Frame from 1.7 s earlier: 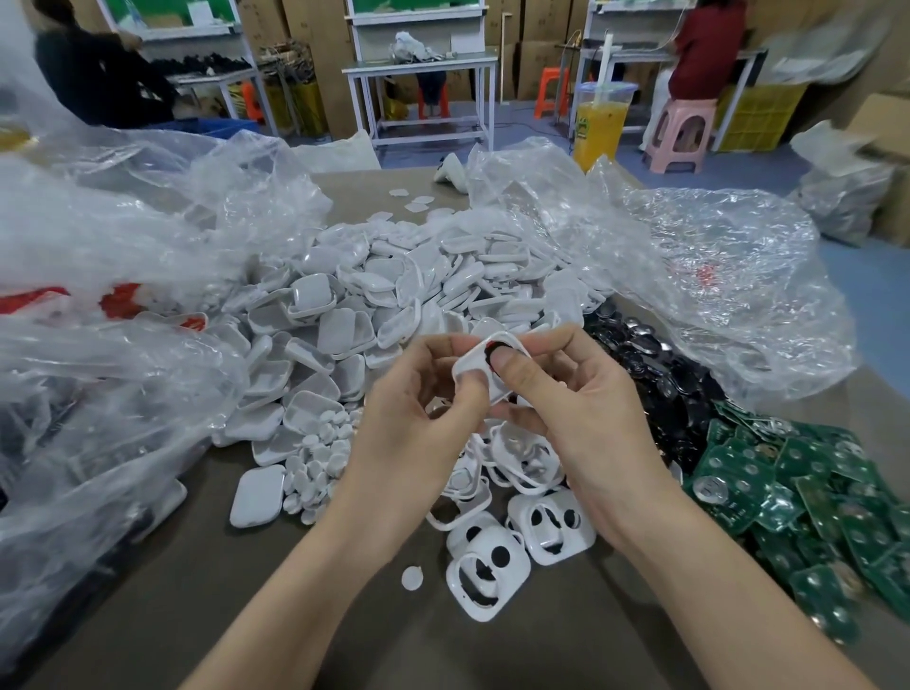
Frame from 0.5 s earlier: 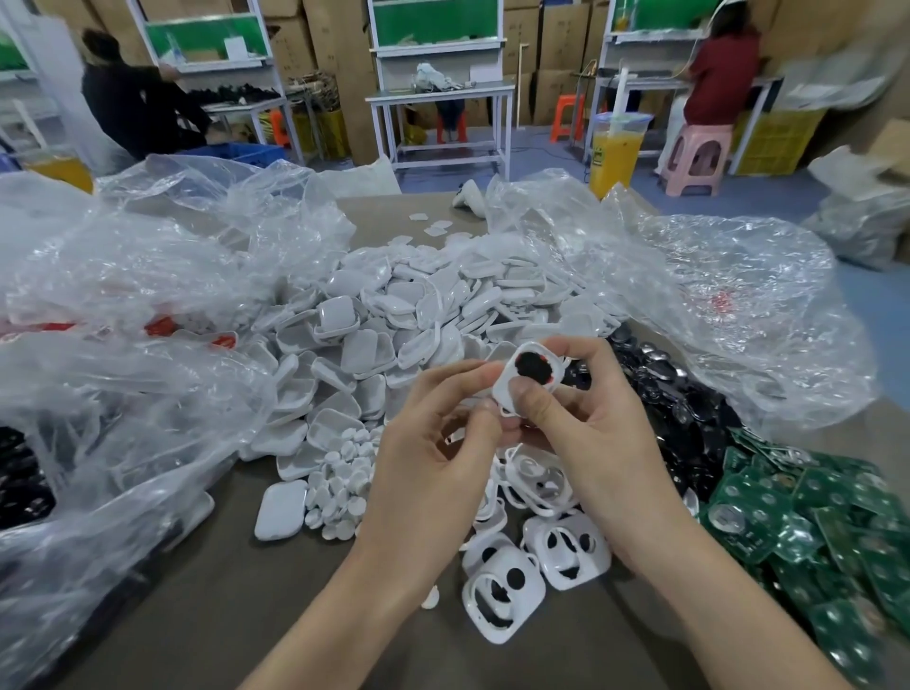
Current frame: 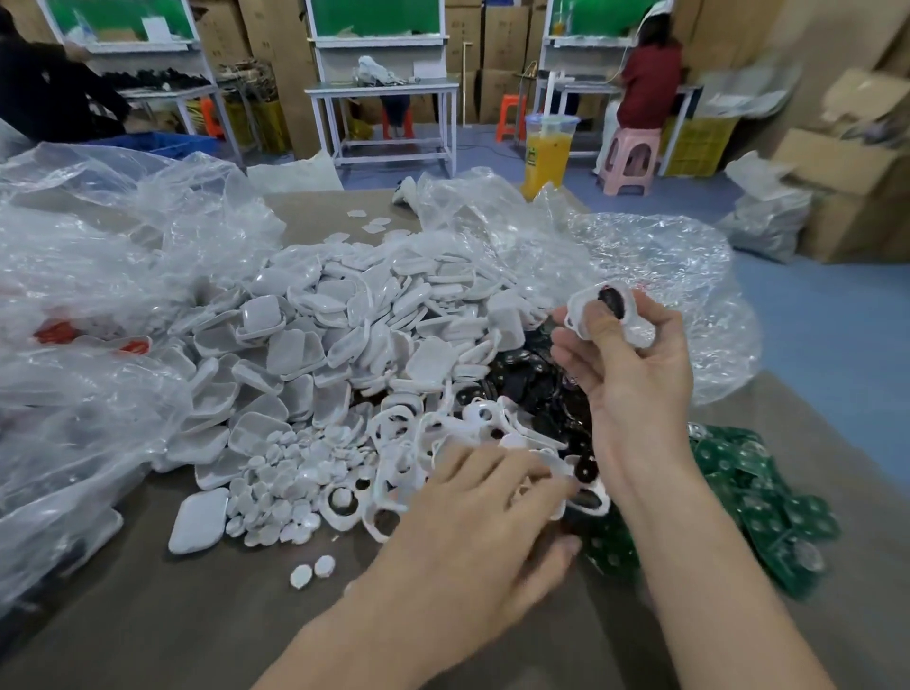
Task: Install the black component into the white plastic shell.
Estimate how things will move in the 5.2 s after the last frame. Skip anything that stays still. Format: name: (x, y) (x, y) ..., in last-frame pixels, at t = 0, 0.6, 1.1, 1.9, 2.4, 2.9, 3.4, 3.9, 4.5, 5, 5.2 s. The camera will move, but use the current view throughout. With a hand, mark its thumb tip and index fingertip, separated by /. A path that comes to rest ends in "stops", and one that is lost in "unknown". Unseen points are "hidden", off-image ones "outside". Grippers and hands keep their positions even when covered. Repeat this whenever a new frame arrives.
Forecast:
white plastic shell with black insert: (603, 310) (604, 306) (579, 313) (410, 222) (539, 197) (535, 224) (515, 237) (517, 218) (490, 302) (485, 310) (487, 312)
translucent silicone pad: hidden hidden hidden hidden hidden hidden hidden (403, 165) (378, 218) (380, 204) (335, 215)
left hand: (572, 538)/(565, 492) (608, 536)/(593, 538) (583, 507)/(574, 505) (157, 348)/(180, 328) (383, 212)/(380, 225) (449, 237)/(449, 245) (432, 220)/(430, 229) (424, 177)/(408, 184) (371, 218)/(371, 217) (359, 198)/(358, 196) (330, 222)/(330, 220)
right hand: (591, 303)/(623, 296) (593, 308)/(622, 288) (569, 313)/(603, 296) (404, 219)/(433, 198) (531, 195)/(555, 180) (527, 222)/(549, 211) (507, 237)/(529, 223) (511, 218)/(533, 201) (480, 303)/(500, 282) (478, 312)/(496, 288) (479, 312)/(496, 292)

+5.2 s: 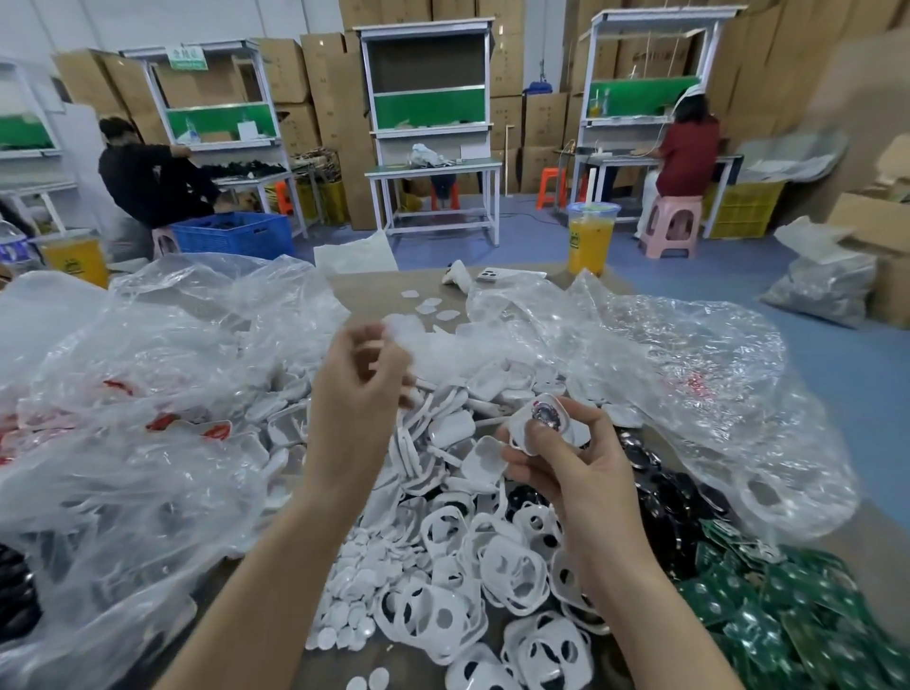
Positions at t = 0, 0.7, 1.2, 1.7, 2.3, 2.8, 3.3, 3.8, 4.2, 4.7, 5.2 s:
white plastic shell with black insert: (539, 421) (467, 461) (467, 469) (465, 466) (452, 477) (449, 483) (442, 483) (436, 497) (423, 505) (454, 495) (453, 500)
translucent silicone pad: (402, 334) (417, 493) (414, 492) (401, 499) (388, 470) (442, 491) (442, 484) (436, 498) (423, 502) (454, 496) (452, 501)
left hand: (399, 341)/(398, 338) (406, 485)/(418, 473) (401, 479)/(415, 486) (397, 483)/(413, 478) (381, 468)/(376, 467) (438, 522)/(445, 507) (429, 518)/(441, 502) (429, 505)/(424, 487) (409, 493)/(426, 477) (443, 525)/(439, 521) (418, 517)/(416, 503)
right hand: (531, 422)/(547, 401) (459, 464)/(464, 429) (458, 472)/(467, 449) (457, 469)/(460, 438) (450, 486)/(448, 445) (451, 486)/(439, 450) (461, 471)/(436, 450) (442, 489)/(426, 466) (426, 504)/(409, 478) (454, 477)/(452, 475) (457, 475)/(460, 476)

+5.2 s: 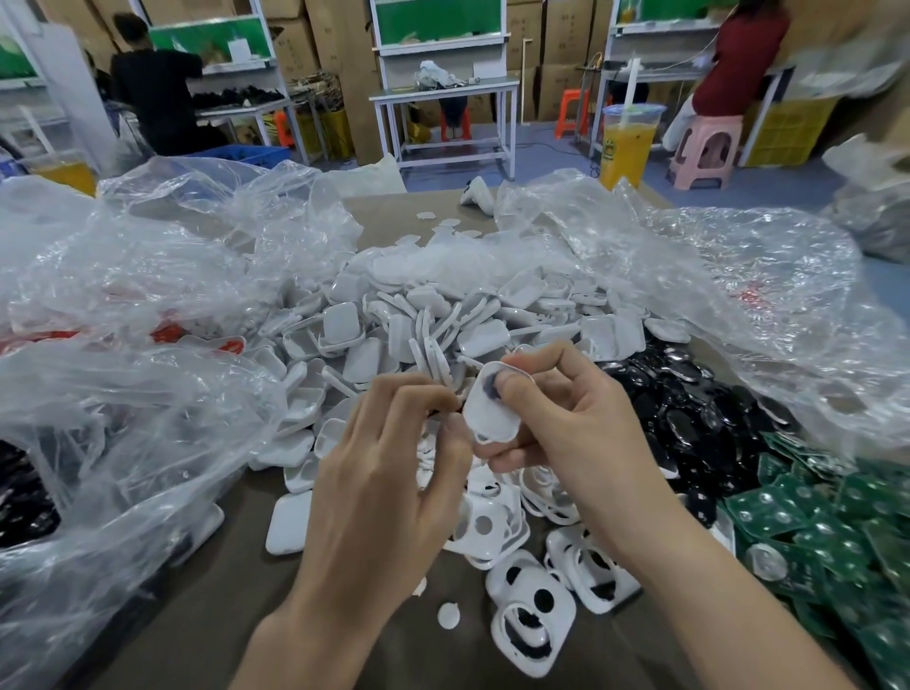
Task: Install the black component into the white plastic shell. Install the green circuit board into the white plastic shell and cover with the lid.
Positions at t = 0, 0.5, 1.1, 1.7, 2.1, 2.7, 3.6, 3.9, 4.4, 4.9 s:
white plastic shell with black insert: (493, 403) (497, 400) (480, 408) (482, 415) (490, 422) (500, 415) (779, 302) (769, 328) (742, 326) (598, 346)
translucent silicone pad: (492, 404) (496, 401) (480, 408) (482, 415) (489, 422) (500, 415) (777, 302) (766, 327) (740, 325) (596, 346)
green circuit board: hidden hidden hidden hidden hidden hidden hidden hidden (779, 560) (536, 399)
left hand: (456, 417)/(452, 404) (477, 429)/(463, 397) (447, 393)/(450, 397) (465, 412)/(471, 381) (459, 421)/(471, 387) (458, 440)/(480, 437) (782, 506)/(746, 466) (735, 476)/(735, 447) (851, 587)/(802, 520) (523, 388)/(546, 388)
right hand: (498, 376)/(501, 378) (501, 376)/(504, 378) (481, 411)/(472, 378) (483, 396)/(469, 383) (491, 397)/(485, 388) (501, 391)/(498, 385) (771, 293)/(773, 276) (765, 321)/(759, 304) (744, 320)/(743, 300) (605, 335)/(603, 315)

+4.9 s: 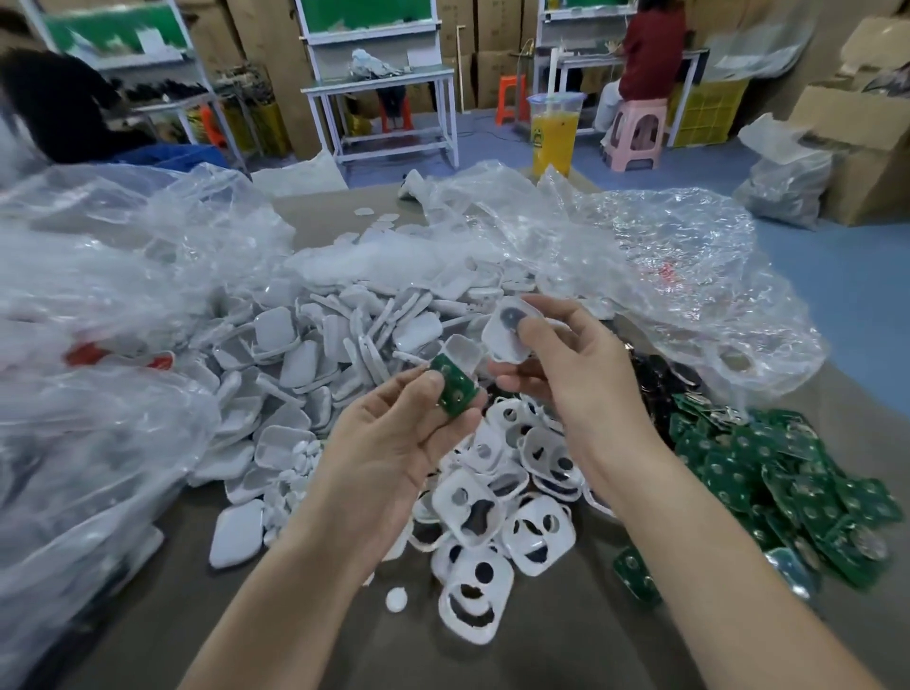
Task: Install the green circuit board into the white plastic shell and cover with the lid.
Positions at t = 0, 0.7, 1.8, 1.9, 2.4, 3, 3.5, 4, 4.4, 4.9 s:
white plastic shell with black insert: (510, 330) (522, 391) (565, 632) (565, 632) (565, 632) (565, 632) (565, 632) (565, 632) (562, 633) (572, 557)
translucent silicone pad: (509, 330) (521, 391) (565, 630) (565, 630) (565, 630) (565, 630) (565, 630) (565, 630) (560, 628) hidden
green circuit board: (454, 386) (444, 377) (521, 485) (534, 513) (524, 468) (551, 467) (671, 404) (499, 430) (408, 452) (422, 490)
left hand: (441, 376)/(462, 374) (440, 384)/(440, 361) (508, 476)/(521, 450) (527, 492)/(536, 463) (501, 469)/(493, 462) (500, 463)/(509, 472) (622, 395)/(638, 379) (482, 435)/(493, 413) (387, 459)/(389, 448) (410, 495)/(400, 483)
right hand: (520, 319)/(516, 301) (526, 375)/(513, 354) (585, 494)/(571, 460) (537, 486)/(528, 452) (516, 481)/(521, 466) (542, 479)/(550, 476) (677, 403)/(681, 383) (548, 487)/(549, 446) (539, 619)/(542, 570) (554, 555)/(585, 556)

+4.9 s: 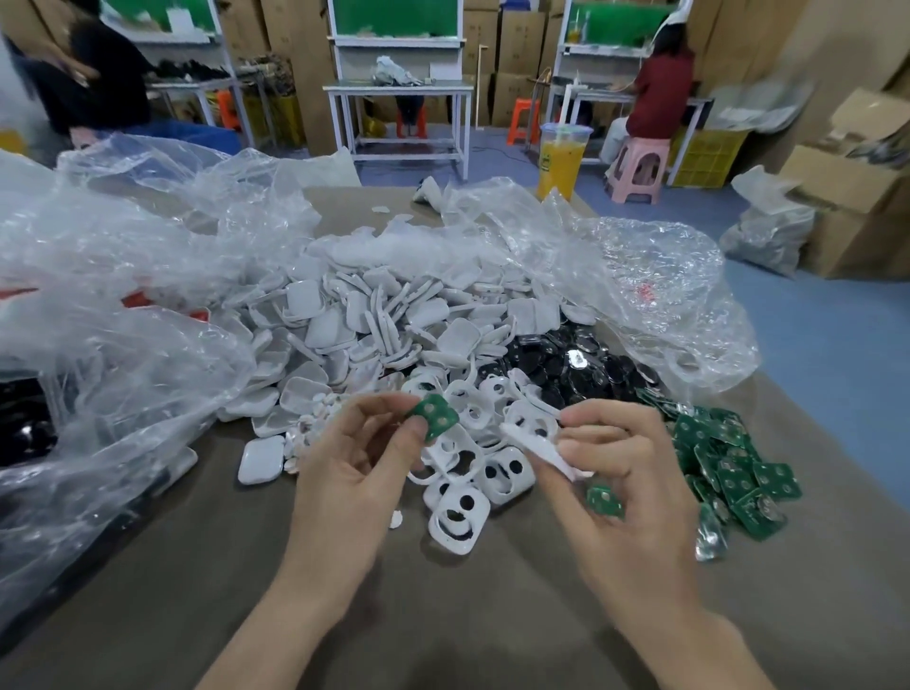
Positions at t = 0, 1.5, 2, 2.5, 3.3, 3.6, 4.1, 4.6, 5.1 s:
white plastic shell with black insert: (542, 450) (488, 450) (493, 450) (501, 480) (505, 460) (495, 427) (515, 374) stops
translucent silicone pad: hidden (489, 446) (495, 448) hidden hidden hidden (515, 372) stops
green circuit board: (432, 417) (431, 469) (433, 471) (428, 500) (430, 467) (431, 457) (433, 400) (448, 394) (448, 376)
left hand: (422, 421)/(416, 409) (471, 435)/(473, 454) (473, 447)/(476, 460) (469, 471)/(456, 457) (467, 465)/(465, 452) (480, 444)/(466, 449) (437, 400)/(443, 360) (442, 397)/(456, 372) (435, 387)/(447, 367)
right hand: (528, 466)/(550, 462) (485, 454)/(488, 430) (481, 452)/(503, 445) (500, 503)/(525, 455) (508, 470)/(541, 459) (484, 432)/(485, 408) (507, 378)/(496, 370) (496, 386)/(489, 356) (503, 382)/(494, 356)

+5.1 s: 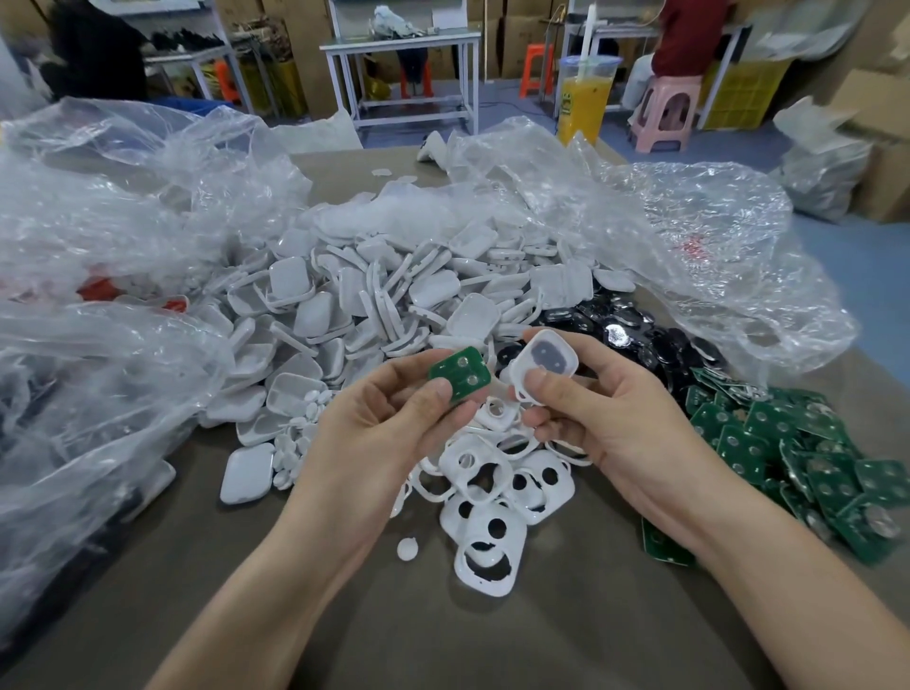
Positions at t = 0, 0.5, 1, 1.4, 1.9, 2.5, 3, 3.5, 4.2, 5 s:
white plastic shell with black insert: (542, 367) (541, 366) (532, 368) (528, 371) (527, 373) (498, 393) (497, 386) (498, 388) (492, 398) (501, 390)
green circuit board: (461, 373) (465, 376) (445, 368) (442, 372) (447, 369) (489, 384) (497, 382) (501, 381) (494, 395) (501, 383)
left hand: (444, 388)/(459, 360) (442, 380)/(460, 365) (423, 370)/(430, 369) (418, 372)/(432, 369) (427, 373)/(434, 357) (499, 412)/(490, 358) (499, 412)/(491, 388) (485, 408)/(499, 385) (488, 396)/(503, 365) (458, 393)/(500, 361)
right hand: (532, 379)/(519, 344) (529, 375)/(529, 324) (567, 335)/(524, 327) (558, 342)/(519, 330) (552, 350)/(519, 334) (514, 398)/(487, 353) (510, 395)/(484, 349) (505, 398)/(485, 346) (506, 389)/(483, 350) (509, 391)/(487, 346)

